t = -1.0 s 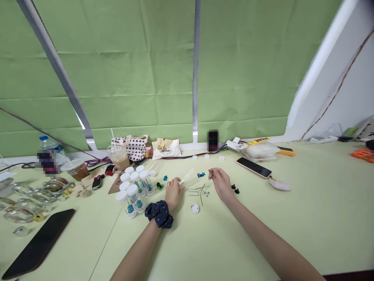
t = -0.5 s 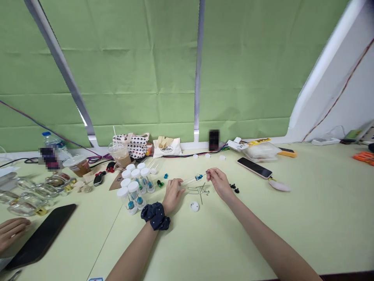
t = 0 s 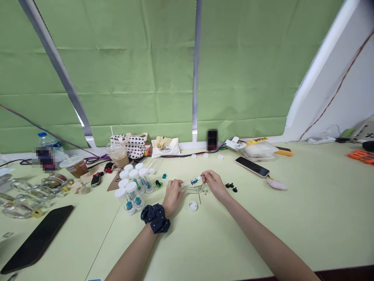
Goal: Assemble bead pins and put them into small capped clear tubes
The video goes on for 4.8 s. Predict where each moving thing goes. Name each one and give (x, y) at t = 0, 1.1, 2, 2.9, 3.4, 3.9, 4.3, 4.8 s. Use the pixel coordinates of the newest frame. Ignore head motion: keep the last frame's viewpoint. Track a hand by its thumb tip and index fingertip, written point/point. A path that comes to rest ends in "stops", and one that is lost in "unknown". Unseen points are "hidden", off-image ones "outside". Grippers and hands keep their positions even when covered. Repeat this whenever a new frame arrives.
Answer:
blue bead pin: (195, 181) (187, 186) (180, 183) (180, 182) (182, 186) (184, 187) (180, 183) (178, 180)
clear tube: (190, 183) (191, 185) (184, 179) (185, 180) (188, 183) (188, 185) (181, 178) (176, 175)
right hand: (206, 172)/(203, 176) (202, 185)/(197, 183) (205, 180)/(195, 175) (203, 177)/(203, 180) (200, 178)/(197, 180) (198, 180)/(198, 175) (197, 163)/(196, 162) (194, 161)/(194, 158)

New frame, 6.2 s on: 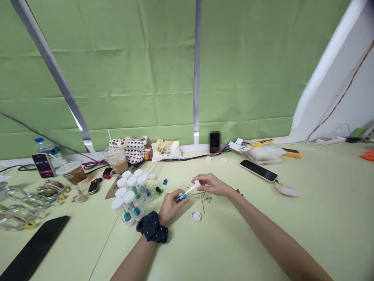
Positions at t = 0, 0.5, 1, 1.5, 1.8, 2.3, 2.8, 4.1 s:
blue bead pin: (183, 197) (180, 197) hidden hidden hidden (152, 202) stops
clear tube: (188, 192) (185, 192) (167, 192) (163, 195) (158, 196) (150, 198) stops
white tube cap: (197, 184) (194, 183) (167, 182) (161, 185) (155, 186) (146, 187) stops
left hand: (189, 199)/(188, 197) (187, 198)/(186, 196) (174, 191)/(170, 181) (180, 203)/(183, 202) (180, 204)/(182, 200) (185, 198)/(189, 192) (175, 180)/(175, 175) (162, 196)/(166, 187)
right hand: (197, 189)/(192, 184) (194, 189)/(188, 183) (167, 192)/(160, 178) (167, 193)/(166, 192) unknown

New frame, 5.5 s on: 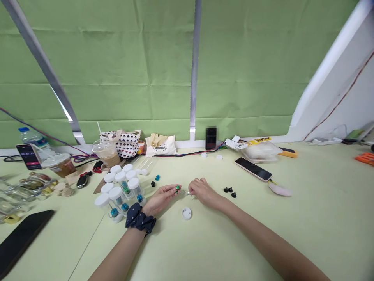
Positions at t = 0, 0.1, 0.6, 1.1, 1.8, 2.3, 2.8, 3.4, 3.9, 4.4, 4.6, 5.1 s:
shallow white lid: (186, 213) (186, 213) (186, 213) (186, 213) (187, 211) (185, 200) (186, 200) (188, 184) stops
green bead: (178, 188) (180, 190) (183, 194) (184, 198) (176, 188) (171, 185) stops
thin metal pin: hidden (187, 190) (186, 193) (185, 192) (176, 180) (170, 177) stops
left hand: (177, 190)/(181, 187) (178, 191)/(183, 188) (180, 194)/(186, 192) (183, 201)/(188, 196) (177, 191)/(178, 187) (174, 187)/(173, 183) stops
right hand: (193, 191)/(192, 195) (192, 186)/(191, 190) (189, 191)/(186, 193) (185, 191)/(186, 186) (187, 218)/(185, 213) (183, 209)/(181, 199) (185, 207)/(186, 200) (186, 180)/(185, 183) (188, 189)/(189, 189) (184, 192)/(182, 195) (186, 185)/(183, 188) (191, 194)/(188, 187)

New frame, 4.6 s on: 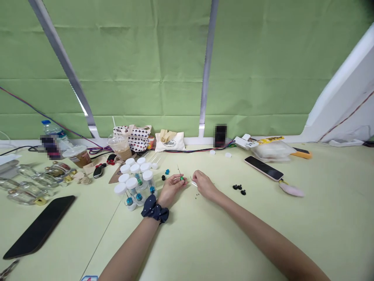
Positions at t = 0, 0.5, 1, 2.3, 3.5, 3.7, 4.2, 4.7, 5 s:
thin metal pin: (179, 171) (180, 171) (180, 171) (180, 171) (182, 170) (181, 170) (185, 171) (187, 172) (188, 172)
small white stick: hidden hidden (204, 202) (202, 195) (201, 189) (198, 183) (192, 179) stops
right hand: (196, 180)/(193, 182) (201, 187)/(198, 181) (208, 200)/(206, 205) (208, 197)/(208, 202) (204, 191)/(198, 191) (200, 183)/(193, 182) (194, 180)/(188, 178) stops

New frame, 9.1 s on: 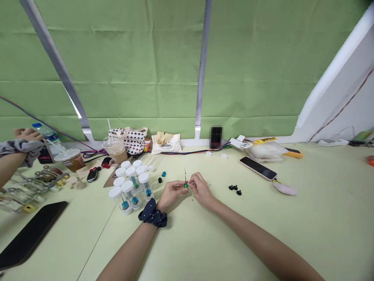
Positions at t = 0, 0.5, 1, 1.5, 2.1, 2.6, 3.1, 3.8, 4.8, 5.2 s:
thin metal pin: (185, 176) (185, 177) (185, 175) (185, 175) (179, 174) (178, 174) (180, 177) (179, 179) (179, 182) (179, 182)
small white stick: hidden hidden (193, 184) hidden hidden (209, 192) (209, 192) (209, 192) hidden hidden
small black stopper: hidden hidden hidden hidden hidden hidden (230, 187) (208, 179) (189, 181) (189, 181)
left hand: (188, 190)/(189, 184) (188, 190)/(189, 184) (187, 187)/(189, 182) (187, 188)/(189, 182) (183, 182)/(184, 178) (182, 181)/(183, 176) (182, 181)/(182, 178) (183, 184)/(183, 180) stops
right hand: (192, 184)/(190, 185) (190, 183)/(190, 187) (194, 183)/(192, 184) (194, 183)/(192, 186) (199, 185)/(198, 189) (204, 179)/(200, 181) (235, 189)/(230, 187) (210, 180)/(206, 182) (193, 181)/(192, 180) (191, 184)/(191, 180)

